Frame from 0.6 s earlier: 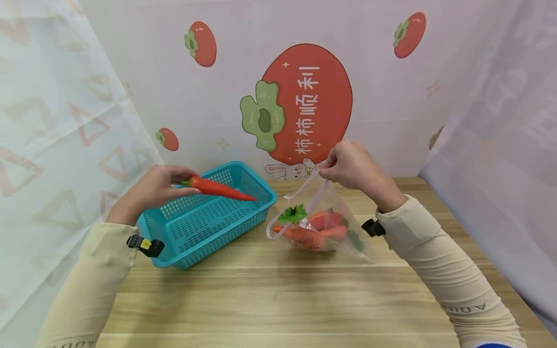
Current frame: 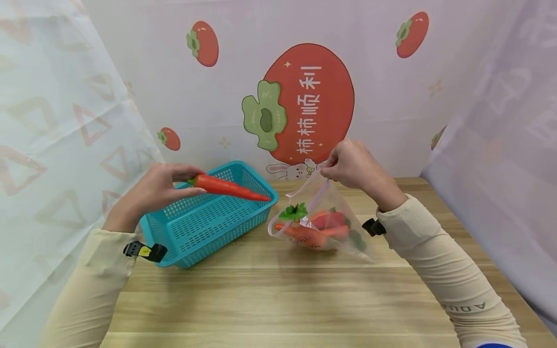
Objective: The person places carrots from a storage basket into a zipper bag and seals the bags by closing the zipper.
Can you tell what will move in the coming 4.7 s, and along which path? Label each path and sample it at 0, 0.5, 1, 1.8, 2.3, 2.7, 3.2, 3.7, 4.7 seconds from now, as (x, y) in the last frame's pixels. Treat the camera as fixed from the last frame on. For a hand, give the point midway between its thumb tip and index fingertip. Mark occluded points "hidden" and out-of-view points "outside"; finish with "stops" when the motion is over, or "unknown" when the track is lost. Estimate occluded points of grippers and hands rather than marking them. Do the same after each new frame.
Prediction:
long red-orange carrot: (229, 189) (240, 193) (253, 196) (271, 189) (282, 188) (292, 192) (303, 198) (311, 206) (339, 238)
left hand: (203, 186) (213, 189) (230, 190) (249, 183) (262, 183) (273, 186) (285, 191) (295, 198) (285, 203)

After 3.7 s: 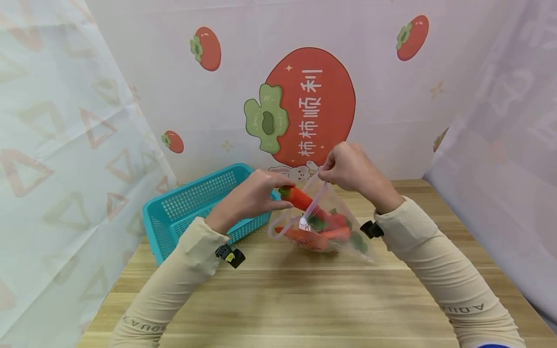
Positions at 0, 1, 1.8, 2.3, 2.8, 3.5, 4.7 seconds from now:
long red-orange carrot: (312, 208) (339, 239) (340, 238) (341, 238) hidden hidden hidden
clear zipper bag with pink seal: (319, 222) (318, 224) (319, 225) (318, 225) (312, 222) (309, 220) (306, 225)
left hand: (296, 200) (286, 205) (291, 211) (286, 202) (285, 201) (281, 200) (247, 188)
right hand: (323, 179) (324, 180) (322, 181) (328, 189) (328, 234) (328, 233) (366, 211)

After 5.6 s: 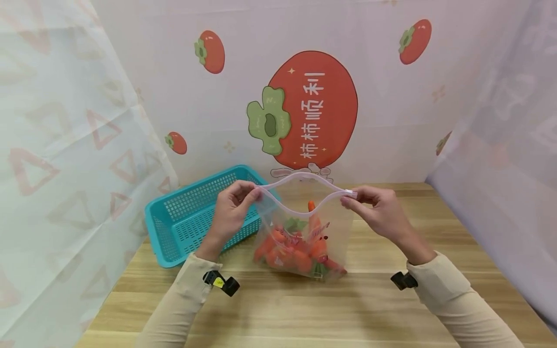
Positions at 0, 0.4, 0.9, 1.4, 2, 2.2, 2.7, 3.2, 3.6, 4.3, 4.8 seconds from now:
left hand: (258, 191) (251, 193) (239, 194) (240, 196) (243, 179) (270, 173) (338, 187) (351, 196) (353, 197) (352, 198) (342, 200)

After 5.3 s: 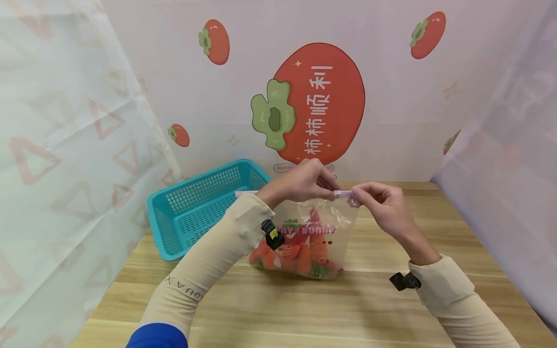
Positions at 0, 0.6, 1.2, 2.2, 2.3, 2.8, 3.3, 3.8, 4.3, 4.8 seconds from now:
clear zipper bag with pink seal: (298, 234) (300, 235) (303, 234) (308, 234) (308, 234) (308, 234) (309, 233) (317, 233) (332, 212) (336, 189)
left hand: (341, 197) (332, 197) (316, 198) (297, 200) (298, 201) (292, 200) (275, 199) (268, 197) (287, 177) (296, 160)
right hand: (354, 194) (357, 195) (356, 194) (357, 192) (356, 192) (357, 191) (362, 190) (372, 189) (391, 176) (393, 158)

